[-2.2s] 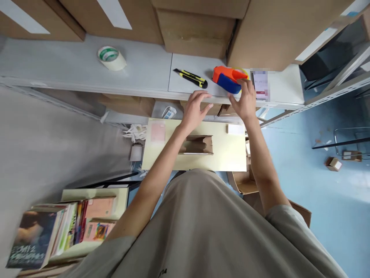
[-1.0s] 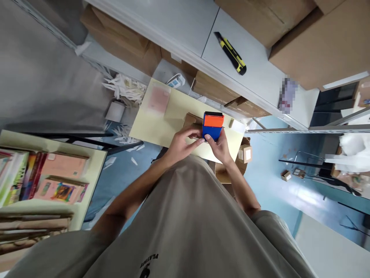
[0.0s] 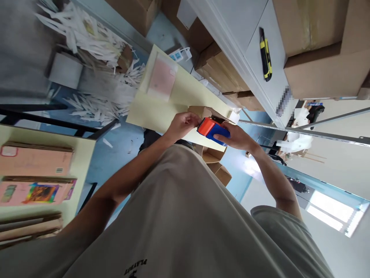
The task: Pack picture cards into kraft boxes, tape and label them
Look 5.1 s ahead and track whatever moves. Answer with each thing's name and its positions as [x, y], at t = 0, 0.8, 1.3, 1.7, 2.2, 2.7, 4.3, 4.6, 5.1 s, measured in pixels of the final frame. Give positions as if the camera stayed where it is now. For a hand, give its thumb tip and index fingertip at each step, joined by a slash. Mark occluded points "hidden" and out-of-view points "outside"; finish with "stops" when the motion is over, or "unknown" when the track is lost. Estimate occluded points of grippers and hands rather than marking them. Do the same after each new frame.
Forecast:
orange and blue tape dispenser: [214, 130] [228, 125] [226, 124] [225, 126] [224, 127] [224, 128] [229, 135] [244, 141] [237, 139]
left hand: [201, 121]/[198, 122] [200, 112]/[193, 116] [198, 116]/[197, 117] [198, 122]/[196, 111] [208, 134]/[204, 112] [214, 133]/[217, 108] [206, 120]/[204, 124] stops
right hand: [210, 136]/[219, 133] [219, 126]/[233, 131] [216, 124]/[233, 131] [217, 127]/[231, 134] [218, 127]/[230, 134] [218, 129]/[231, 135] [225, 136]/[225, 134] [241, 142]/[242, 143] [233, 140]/[235, 140]

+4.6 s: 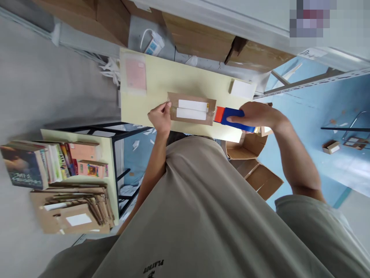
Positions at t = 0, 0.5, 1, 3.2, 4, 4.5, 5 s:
orange and blue tape dispenser: [232, 118] [232, 119] [223, 119] outside stops
small kraft box: [192, 109] [192, 109] [192, 109] [188, 103] [183, 97] [182, 93] [184, 98]
left hand: [170, 101]/[172, 106] [169, 104]/[172, 108] [168, 103]/[170, 109] [165, 98]/[166, 107] [164, 87]/[163, 83] [159, 90]/[160, 88] [159, 91]/[161, 93]
right hand: [222, 121]/[237, 124] [226, 121]/[237, 122] [219, 124]/[224, 121] [207, 109]/[207, 103] [203, 100]/[206, 100] [204, 104]/[203, 105] [208, 103]/[208, 106]

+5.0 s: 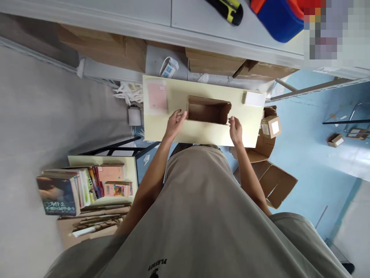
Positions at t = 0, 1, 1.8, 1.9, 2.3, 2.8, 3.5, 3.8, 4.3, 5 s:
pink picture card packet: [157, 97] [160, 95] [186, 106] [190, 107] [213, 103] [211, 113] [206, 118] [205, 117] [205, 117] hidden
left hand: [185, 109]/[184, 110] [158, 107]/[156, 100] [173, 106]/[177, 112] [177, 108]/[180, 112] [194, 101]/[193, 93] [201, 107]/[205, 104] [199, 118]/[204, 114] [187, 114]/[189, 108] [195, 121]/[195, 112] [188, 116]/[189, 112]
right hand: [232, 115]/[227, 117] [166, 101]/[167, 100] [193, 113]/[197, 111] [195, 114]/[199, 111] [235, 92]/[233, 79] [218, 108]/[215, 105] [211, 111]/[208, 113] [232, 115]/[228, 108] [214, 119]/[215, 113] [218, 115]/[220, 111]

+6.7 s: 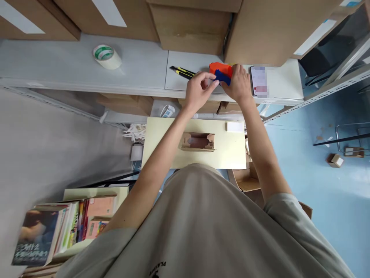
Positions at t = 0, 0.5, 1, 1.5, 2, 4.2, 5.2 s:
orange and blue tape dispenser: [224, 73] [219, 96] [199, 135] [195, 147] [194, 153] [203, 142] [206, 146]
small kraft box: [198, 141] [198, 141] [198, 141] [198, 141] [198, 141] [186, 140] [190, 144]
left hand: [217, 82]/[214, 80] [193, 112]/[195, 108] [173, 130]/[181, 127] [173, 144]/[176, 142] [175, 146]/[175, 150] [197, 150]/[189, 132] [196, 151]/[198, 144]
right hand: [218, 79]/[227, 71] [213, 108]/[222, 97] [193, 145]/[197, 136] [185, 158]/[190, 147] [176, 157]/[191, 156] [177, 146]/[193, 146] [184, 153]/[197, 149]

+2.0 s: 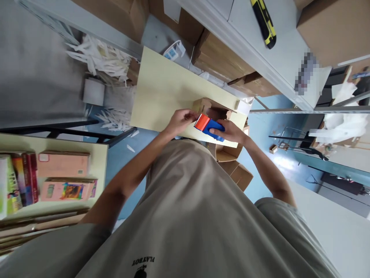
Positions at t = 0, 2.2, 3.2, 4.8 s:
orange and blue tape dispenser: [210, 127] [223, 117] [223, 123] [247, 131]
small kraft box: [212, 110] [206, 110] [208, 116] [241, 122]
left hand: [201, 115]/[196, 119] [212, 124]/[208, 99] [207, 123]/[210, 116] [203, 111]/[201, 115]
right hand: [206, 130]/[216, 131] [208, 117]/[221, 121] [210, 126]/[222, 125] [248, 133]/[251, 136]

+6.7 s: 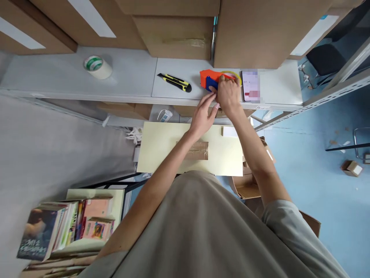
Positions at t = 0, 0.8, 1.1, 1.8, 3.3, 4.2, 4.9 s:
small kraft box: [195, 151] [193, 150] [192, 151] [193, 142] [189, 143] stops
left hand: [219, 105]/[220, 93] [186, 149]/[181, 150] [180, 148]/[179, 154] [180, 155]/[181, 150] [223, 136]/[223, 131] stops
right hand: [210, 86]/[217, 82] [200, 148]/[209, 145] unknown

